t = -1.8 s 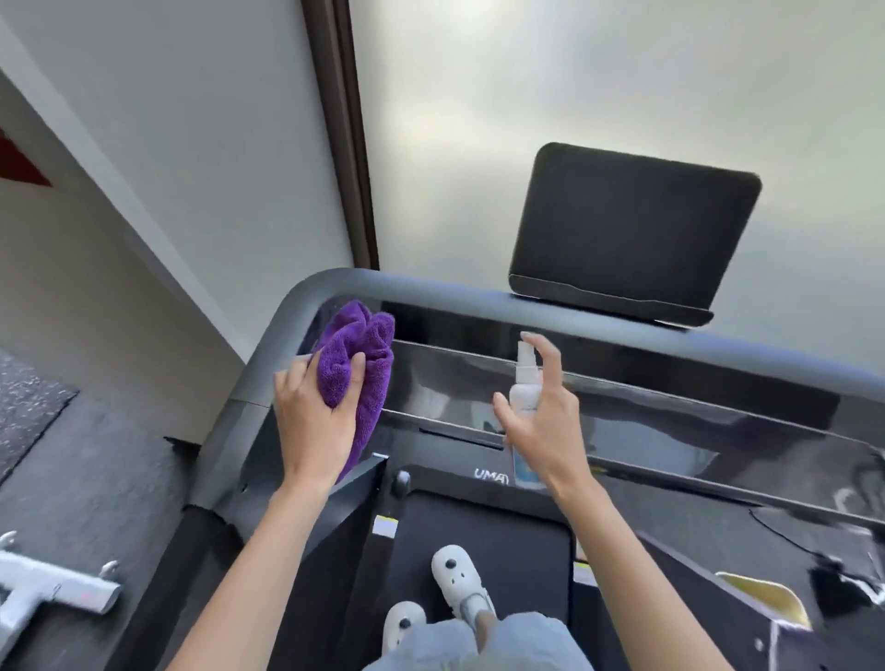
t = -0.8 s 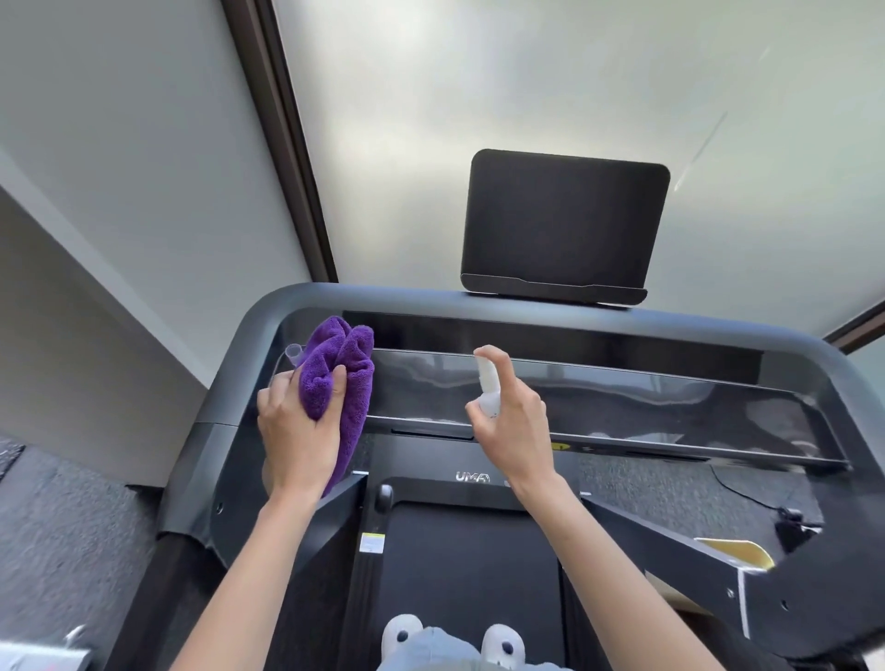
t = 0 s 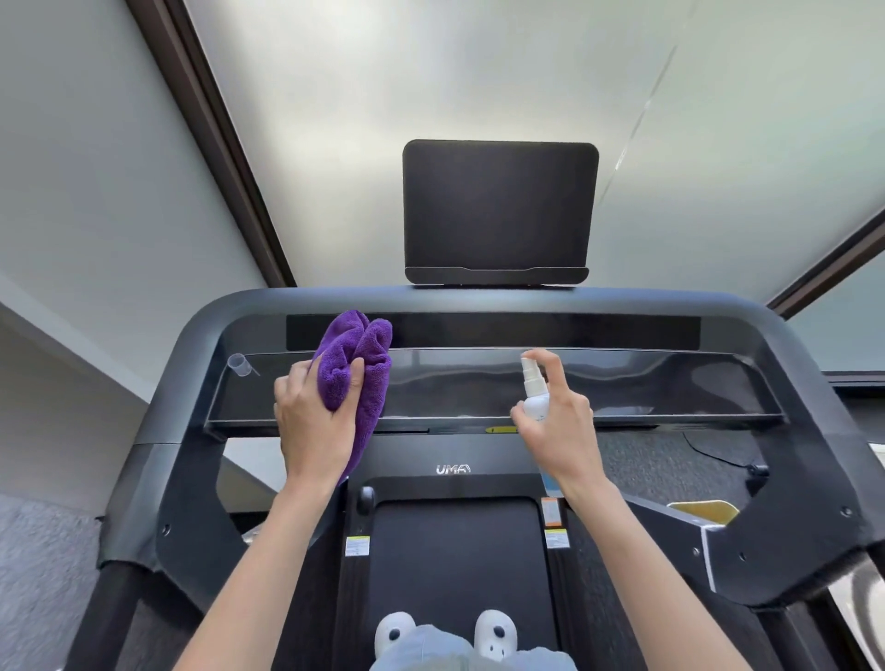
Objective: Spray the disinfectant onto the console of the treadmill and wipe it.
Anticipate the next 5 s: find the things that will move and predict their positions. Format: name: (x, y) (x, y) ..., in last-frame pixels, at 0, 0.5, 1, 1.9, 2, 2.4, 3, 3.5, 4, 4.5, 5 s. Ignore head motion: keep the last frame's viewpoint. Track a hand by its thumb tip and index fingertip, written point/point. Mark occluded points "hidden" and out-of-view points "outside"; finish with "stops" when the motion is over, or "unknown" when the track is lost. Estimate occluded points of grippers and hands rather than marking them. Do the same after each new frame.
purple microfiber cloth: (358, 374) (411, 378) (470, 386) (534, 390) (531, 391) (478, 397) (382, 360) (381, 348) (364, 363) (338, 376) (344, 353)
small spray bottle with blue liquid: (541, 419) (619, 440) (686, 443) (781, 453) (763, 449) (633, 419) (542, 406) (523, 410) (515, 409) (507, 406) (500, 395)
left hand: (355, 360)/(345, 368) (416, 365)/(399, 368) (479, 377)/(454, 374) (547, 383)/(514, 378) (544, 383)/(511, 378) (458, 359)/(455, 362) (423, 379)/(383, 336) (360, 335)/(358, 312) (415, 373)/(400, 333) (377, 357)/(345, 334) (369, 329)/(335, 298)
right hand: (523, 405)/(524, 358) (597, 422)/(613, 368) (664, 428)/(685, 374) (758, 435)/(792, 390) (743, 432)/(769, 383) (613, 406)/(627, 349) (523, 393)/(528, 337) (505, 398)/(507, 345) (498, 400)/(498, 347) (492, 398)/(490, 346) (483, 388)/(481, 334)

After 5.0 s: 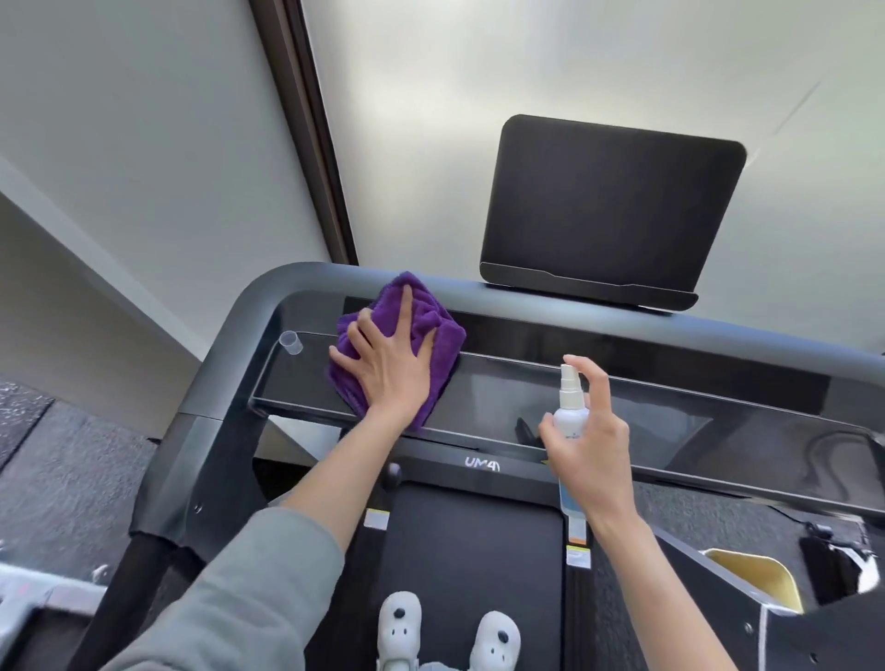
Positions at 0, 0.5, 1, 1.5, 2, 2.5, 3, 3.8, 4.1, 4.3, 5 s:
purple microfiber cloth: (400, 347) (400, 352) (421, 359) (506, 401) (554, 414) (581, 402) (596, 388) (717, 415) (671, 399) (712, 420) (781, 434)
small spray bottle with blue liquid: (571, 434) (549, 415) (561, 426) (648, 438) (686, 425) (767, 448) (842, 471) outside outside outside outside
left hand: (430, 325)/(399, 286) (425, 327)/(384, 293) (458, 341)/(424, 299) (552, 382)/(494, 351) (606, 400)/(539, 375) (626, 382)/(553, 360) (635, 363)/(563, 340) (770, 410)/(697, 366) (712, 377)/(660, 331) (764, 408)/(707, 356) (843, 435)/(808, 378)
right hand: (551, 419)/(562, 360) (528, 399)/(538, 339) (545, 407)/(559, 349) (622, 418)/(641, 359) (657, 405)/(678, 347) (730, 425)/(765, 370) (800, 445)/(844, 391) (860, 473)/outside (881, 456)/outside outside outside

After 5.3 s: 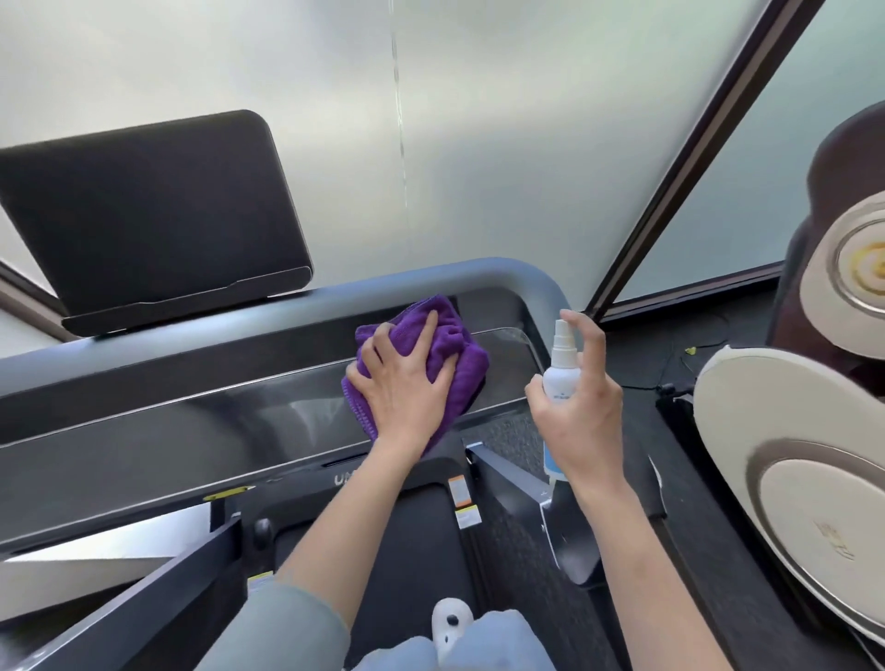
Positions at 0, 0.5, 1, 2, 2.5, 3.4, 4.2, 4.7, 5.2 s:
purple microfiber cloth: (416, 368) (449, 353) (453, 357) (479, 364) (445, 359) (119, 415) outside (104, 434) (286, 379)
small spray bottle with blue liquid: (561, 396) (589, 405) (589, 416) (583, 422) (579, 400) (314, 401) (147, 438) (265, 439) (413, 399)
left hand: (452, 349)/(429, 311) (495, 340)/(462, 295) (536, 371)/(463, 299) (524, 360)/(509, 329) (483, 349)/(474, 323) (148, 387)/(114, 352) (18, 455)/(1, 401) (165, 418)/(127, 365) (345, 371)/(315, 320)
right hand: (543, 381)/(560, 318) (569, 386)/(592, 326) (567, 397)/(591, 338) (562, 401)/(585, 341) (558, 378)/(581, 321) (300, 389)/(283, 323) (144, 424)/(111, 355) (261, 419)/(249, 355) (396, 380)/(405, 323)

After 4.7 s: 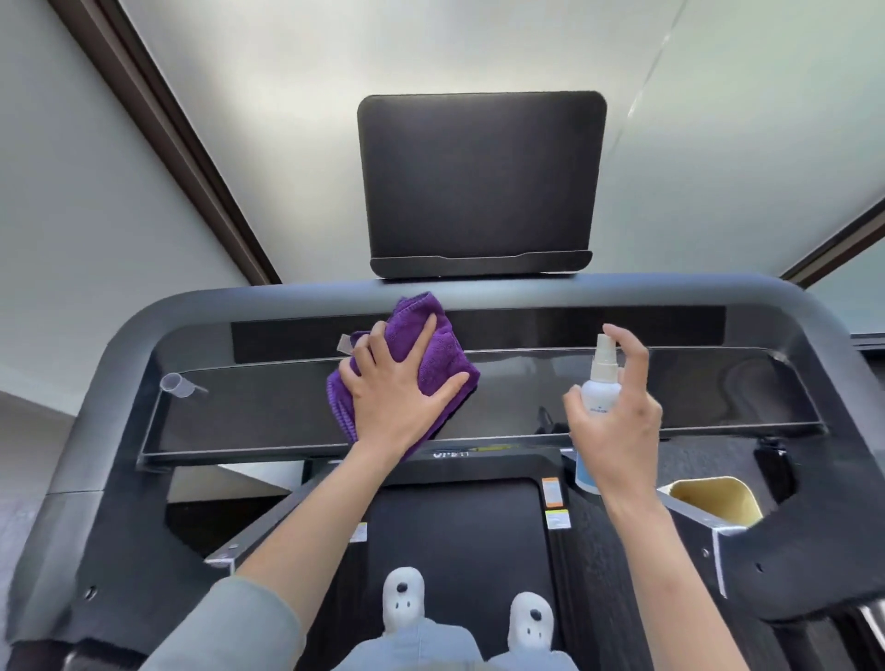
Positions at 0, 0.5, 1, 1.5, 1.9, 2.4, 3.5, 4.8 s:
purple microfiber cloth: (404, 371) (557, 355) (708, 351) (691, 372) (590, 373) (407, 384) (341, 375) (384, 141)
small spray bottle with blue liquid: (597, 411) (739, 404) (869, 428) (853, 450) (787, 445) (642, 428) (556, 249) (575, 273)
left hand: (463, 369)/(426, 312) (622, 360)/(593, 305) (769, 366)/(748, 334) (750, 396)/(733, 358) (649, 393)/(626, 351) (451, 385)/(436, 351) (380, 348)/(351, 339) (414, 137)/(390, 117)
right hand: (580, 390)/(603, 329) (708, 381)/(751, 328) (833, 398)/outside (819, 416)/outside (756, 413)/(816, 361) (621, 401)/(662, 348) (537, 233)/(557, 159) (551, 254)/(577, 187)

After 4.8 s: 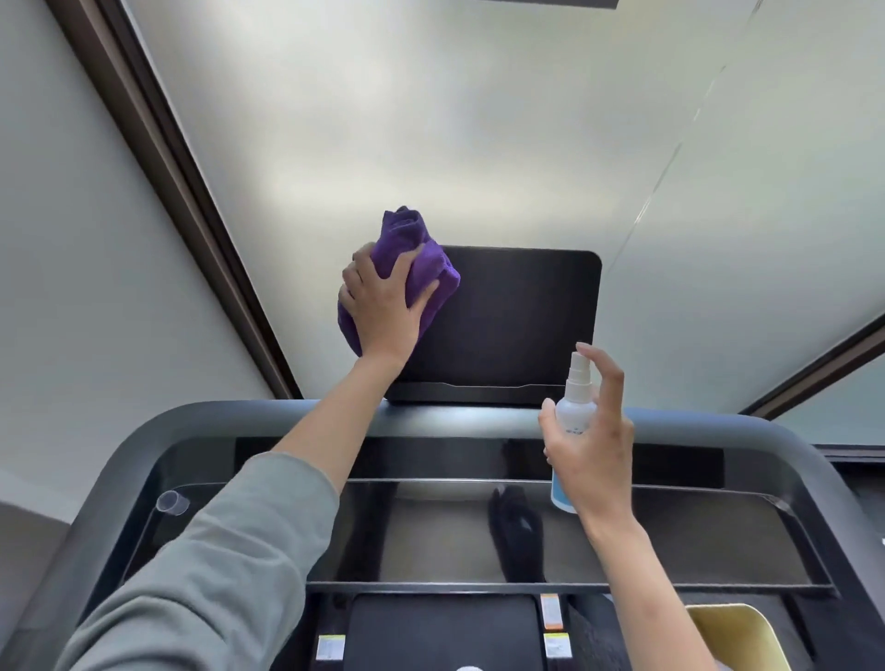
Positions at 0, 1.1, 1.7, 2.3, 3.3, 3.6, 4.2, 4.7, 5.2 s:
purple microfiber cloth: (401, 279) (441, 350) (479, 336) (514, 324) (569, 318) (564, 338) (532, 386) (551, 384) (413, 377)
small spray bottle with blue liquid: (574, 429) (589, 433) (603, 447) (625, 454) (682, 449) (691, 468) (666, 464) (653, 468) (649, 465)
left hand: (428, 279)/(409, 259) (459, 378)/(466, 346) (512, 348)/(497, 333) (546, 340)/(536, 321) (611, 324)/(595, 306) (603, 369)/(586, 358) (553, 417)/(567, 396) (583, 406)/(592, 377) (441, 391)/(433, 361)
right hand: (551, 404)/(575, 353) (562, 407)/(593, 355) (581, 420)/(608, 370) (596, 427)/(630, 378) (654, 421)/(700, 372) (663, 437)/(708, 392) (637, 434)/(684, 387) (624, 438)/(667, 390) (621, 434)/(664, 389)

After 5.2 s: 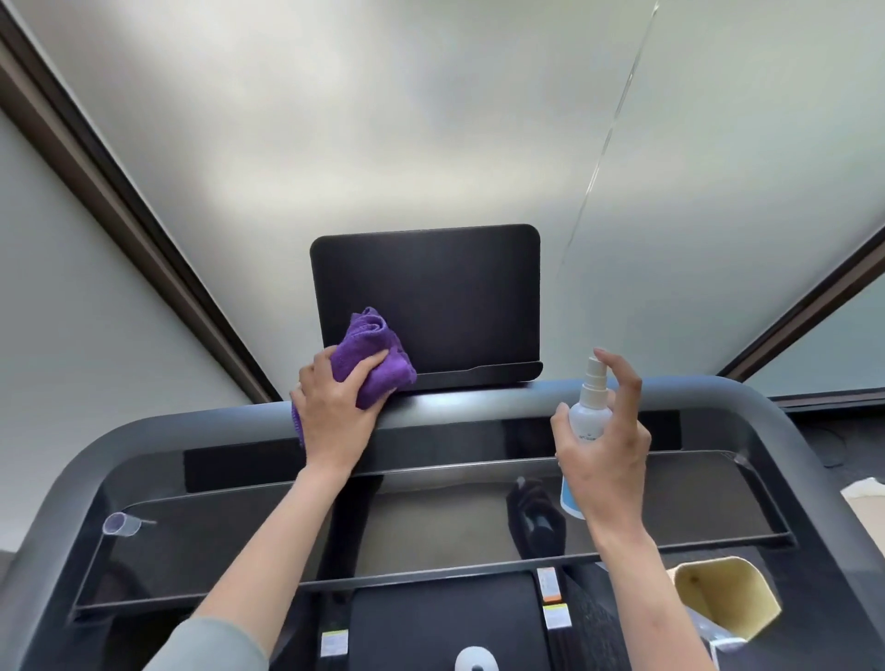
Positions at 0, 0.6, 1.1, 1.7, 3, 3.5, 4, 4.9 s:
purple microfiber cloth: (359, 371) (363, 373) (377, 419) (225, 466) (262, 505) (390, 501) (539, 472) (563, 455)
small spray bottle with blue liquid: (588, 434) (546, 427) (538, 448) (464, 469) (483, 487) (604, 494) (764, 541) (745, 519)
left hand: (390, 382)/(379, 352) (391, 389)/(384, 355) (403, 445)/(403, 400) (264, 474)/(224, 433) (307, 491)/(263, 466) (426, 478)/(379, 454) (581, 459)/(531, 426) (592, 452)/(573, 414)
right hand: (563, 407)/(596, 357) (524, 402)/(549, 349) (514, 421)/(537, 368) (442, 445)/(451, 387) (461, 462)/(467, 406) (573, 469)/(588, 415) (721, 510)/(761, 458) (705, 487)/(745, 437)

